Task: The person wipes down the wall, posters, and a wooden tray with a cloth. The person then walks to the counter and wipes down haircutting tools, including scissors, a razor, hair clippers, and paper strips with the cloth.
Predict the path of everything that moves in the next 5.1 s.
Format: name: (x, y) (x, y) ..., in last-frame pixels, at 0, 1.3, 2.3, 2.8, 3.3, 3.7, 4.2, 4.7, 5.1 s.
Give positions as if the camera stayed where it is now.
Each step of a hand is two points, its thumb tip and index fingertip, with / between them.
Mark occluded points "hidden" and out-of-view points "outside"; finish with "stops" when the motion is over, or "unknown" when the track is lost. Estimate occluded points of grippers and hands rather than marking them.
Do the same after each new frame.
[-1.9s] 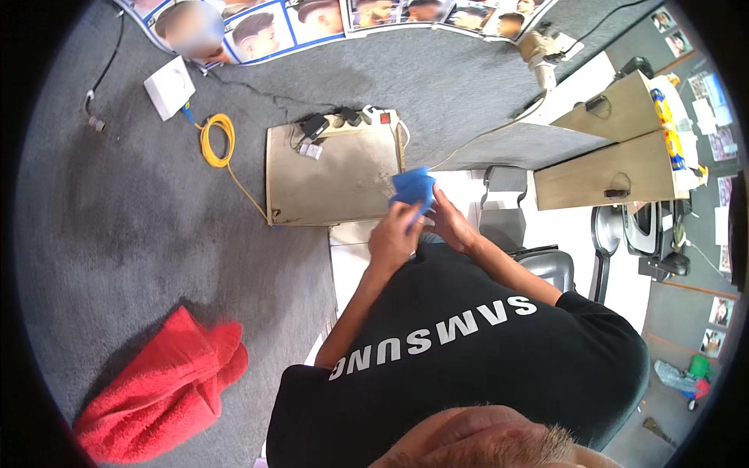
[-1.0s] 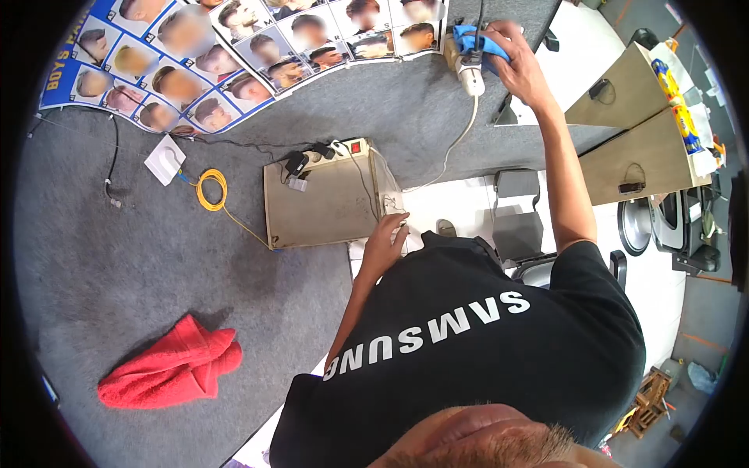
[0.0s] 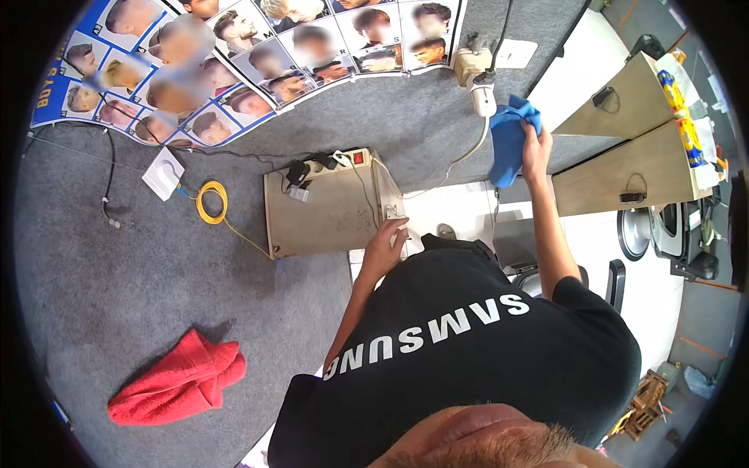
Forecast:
blue cleaning cloth: (510, 138) (473, 68) (382, 193) (338, 224) (333, 227) (331, 228) (351, 235) (319, 226) (337, 229)
left hand: (406, 231)/(407, 221) (462, 79)/(464, 55) (411, 222)/(402, 190) (305, 264)/(297, 254) (300, 277)/(293, 268) (315, 271)/(308, 263) (315, 271)/(308, 263) (318, 281)/(311, 272) (321, 292)/(313, 284)
right hand: (523, 126)/(517, 119) (459, 210)/(460, 209) (400, 186)/(390, 190) (329, 193)/(340, 187) (325, 242)/(326, 210) (321, 230)/(312, 212) (353, 213)/(349, 223) (325, 238)/(309, 228) (331, 220)/(334, 213)

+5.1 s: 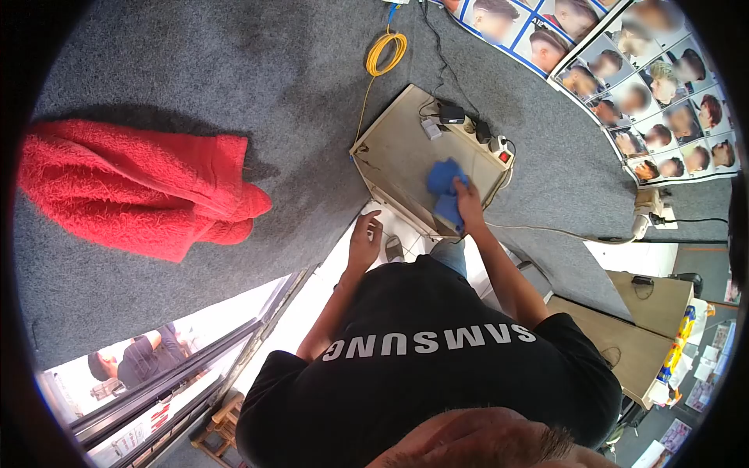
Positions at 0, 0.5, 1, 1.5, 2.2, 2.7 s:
blue cleaning cloth: (447, 190) (421, 178) (418, 185) (420, 186) (439, 179) (657, 42)
left hand: (380, 226)/(380, 212) (289, 209)/(280, 199) (230, 229)/(225, 226) (311, 196)/(301, 192) (249, 225)/(239, 223) (182, 246)/(174, 254)
right hand: (455, 179)/(455, 175) (416, 196)/(414, 176) (412, 206)/(409, 185) (414, 207)/(409, 187) (448, 173)/(444, 170) unknown

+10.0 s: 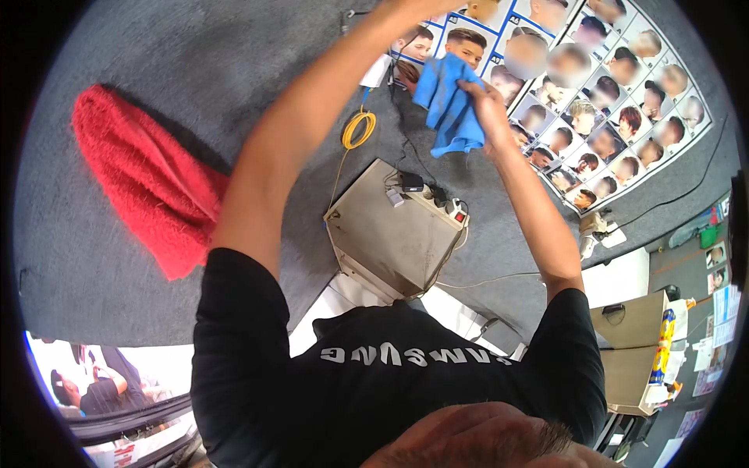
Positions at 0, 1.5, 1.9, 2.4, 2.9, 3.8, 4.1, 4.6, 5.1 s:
blue cleaning cloth: (451, 103) hidden hidden outside (397, 11) (496, 45) (472, 90) (464, 112) (500, 43)
left hand: outside (431, 93)/(430, 62) (432, 91)/(431, 62) (432, 91)/(431, 62) (434, 92)/(432, 63) (430, 92)/(434, 62) (425, 92)/(434, 62) stops
right hand: (466, 81)/(456, 79) outside outside outside (421, 29)/(402, 12) (493, 58)/(479, 30) (459, 108)/(451, 87) (476, 95)/(468, 76) (486, 45)/(475, 20)

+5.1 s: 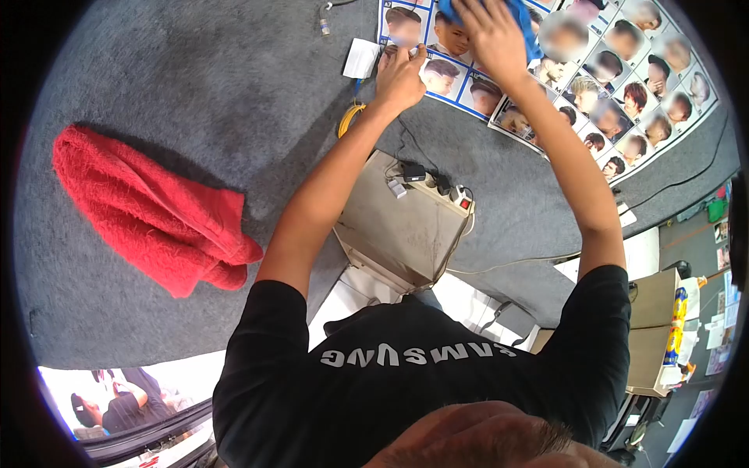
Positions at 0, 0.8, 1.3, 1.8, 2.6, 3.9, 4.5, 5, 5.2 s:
blue cleaning cloth: (491, 21) (419, 161) (466, 202) (440, 220) (427, 248) (384, 224) (375, 208) (391, 214) (390, 225)
left hand: (413, 74)/(424, 48) (414, 77)/(423, 49) (434, 82)/(433, 59) (430, 199)/(431, 199) (406, 227)/(397, 226) (357, 204)/(357, 203) (379, 180)/(382, 191) (393, 216)/(389, 209) (396, 224)/(394, 212)
right hand: (477, 25)/outside (439, 169)/(427, 155) (475, 185)/(464, 176) (447, 204)/(447, 197) (447, 219)/(439, 233) (418, 211)/(409, 221) (386, 241)/(396, 214) (396, 214)/(398, 206) (399, 211)/(398, 212)

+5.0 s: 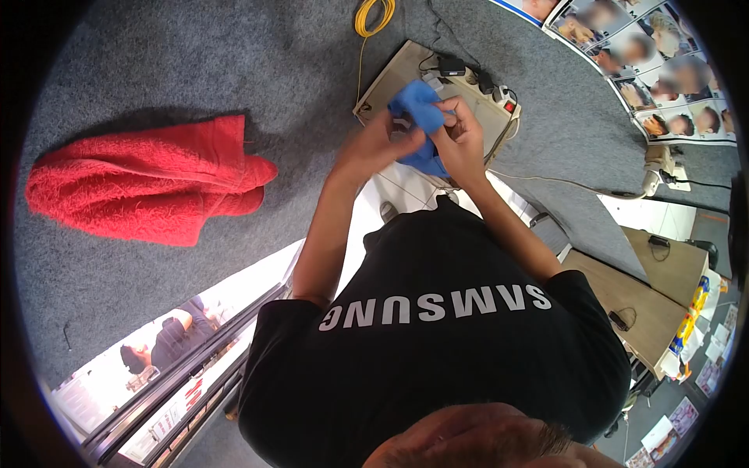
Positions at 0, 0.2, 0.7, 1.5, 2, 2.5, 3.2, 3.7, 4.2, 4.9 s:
blue cleaning cloth: (419, 121) (418, 134) (403, 120) (414, 165) (412, 181) (381, 184) (474, 123) (439, 128) (423, 128) (399, 61)
left hand: (420, 124)/(417, 113) (424, 133)/(423, 117) (316, 108)/(331, 109) (358, 175)/(350, 170) (369, 170)/(361, 164) (384, 165)/(384, 161) (329, 179)/(323, 163) unknown
right hand: (425, 122)/(427, 112) (428, 118)/(428, 119) (507, 80)/(488, 88) (470, 158)/(472, 161) (462, 164)/(471, 163) (395, 197)/(397, 194) (469, 135)/(469, 128) (418, 146)/(436, 117) (411, 148)/(408, 133) (393, 79)/(393, 64)

